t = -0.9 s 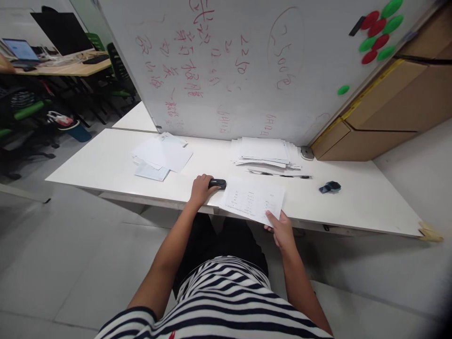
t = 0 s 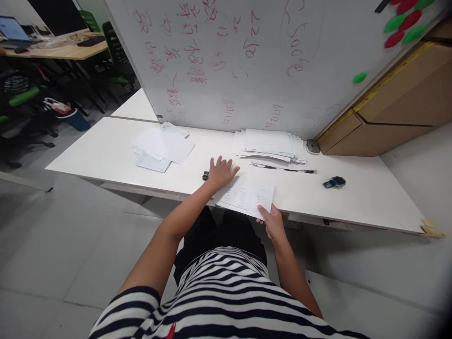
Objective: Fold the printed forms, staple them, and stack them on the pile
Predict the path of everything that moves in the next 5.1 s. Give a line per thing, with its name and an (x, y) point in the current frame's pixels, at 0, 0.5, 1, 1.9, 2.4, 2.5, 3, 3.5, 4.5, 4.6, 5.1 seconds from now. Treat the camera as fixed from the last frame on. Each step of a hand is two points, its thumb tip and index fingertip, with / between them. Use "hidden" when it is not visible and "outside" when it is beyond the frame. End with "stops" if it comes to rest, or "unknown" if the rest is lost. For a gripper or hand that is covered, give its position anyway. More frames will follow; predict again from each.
white printed form: (247, 197) (245, 196) (246, 195) (253, 199) (266, 182) (269, 162) (269, 143) stops
printed form with bold black logo: (172, 145) (172, 145) (172, 145) (172, 145) (172, 145) (172, 145) (172, 145) (172, 145) (169, 145) (168, 143) (252, 180)
left hand: (236, 166)/(231, 158) (235, 162)/(233, 158) (216, 177)/(213, 172) (215, 175)/(212, 171) (215, 174)/(211, 168) (214, 174)/(211, 168) (213, 174)/(209, 168) (216, 177)/(212, 171) (167, 153)/(159, 151) (167, 152)/(160, 150) (226, 185)/(228, 181)
right hand: (259, 205)/(258, 202) (258, 205)/(258, 201) (262, 203)/(261, 198) (268, 207)/(267, 204) (279, 194)/(283, 190) (283, 176)/(288, 172) (277, 150)/(294, 142) (253, 183)/(258, 174) (252, 182)/(257, 174) (252, 182)/(257, 174) (260, 194)/(261, 177)

